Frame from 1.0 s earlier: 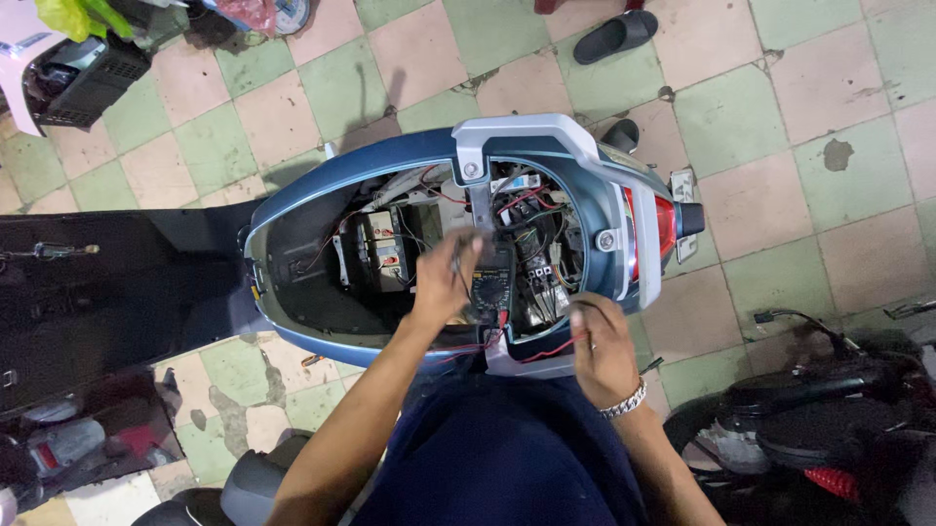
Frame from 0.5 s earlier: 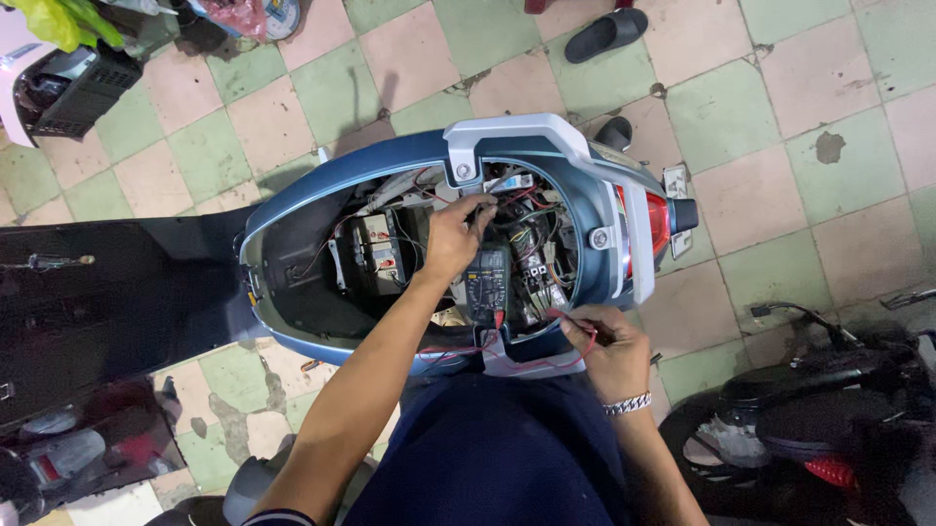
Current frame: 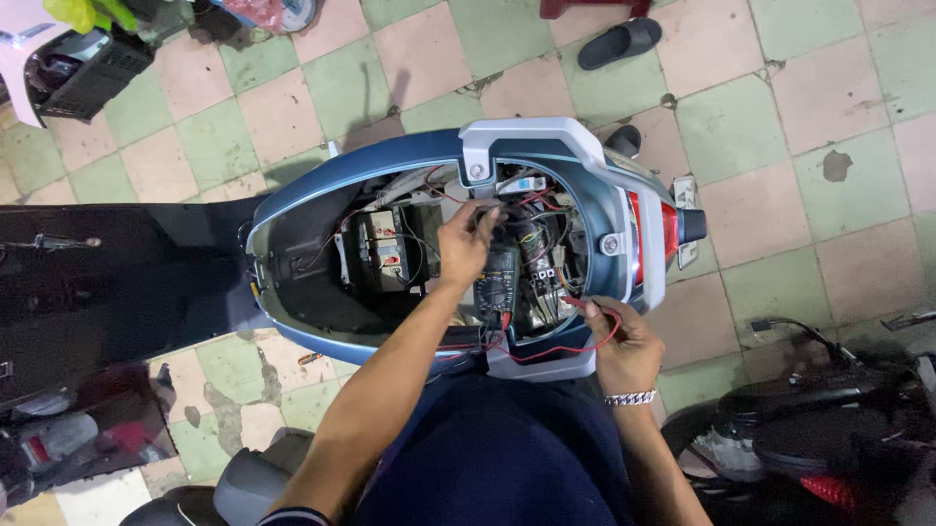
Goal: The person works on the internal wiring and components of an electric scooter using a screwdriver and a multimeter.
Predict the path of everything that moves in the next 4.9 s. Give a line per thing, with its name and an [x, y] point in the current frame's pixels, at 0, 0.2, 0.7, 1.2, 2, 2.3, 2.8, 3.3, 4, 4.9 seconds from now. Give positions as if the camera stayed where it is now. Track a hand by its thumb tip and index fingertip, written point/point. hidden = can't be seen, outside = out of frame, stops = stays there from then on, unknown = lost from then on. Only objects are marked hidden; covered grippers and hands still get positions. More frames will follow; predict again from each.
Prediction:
red multimeter test probe: [588, 305] [584, 305] [580, 308] [568, 290] stops
right hand: [588, 306]/[591, 299] [587, 308]/[589, 301] [577, 311]/[585, 301] [568, 295]/[570, 282] [563, 300]/[565, 286] [565, 296]/[562, 282] [568, 294]/[565, 284] [563, 280]/[564, 274] [553, 274]/[566, 270] [551, 273]/[564, 270]

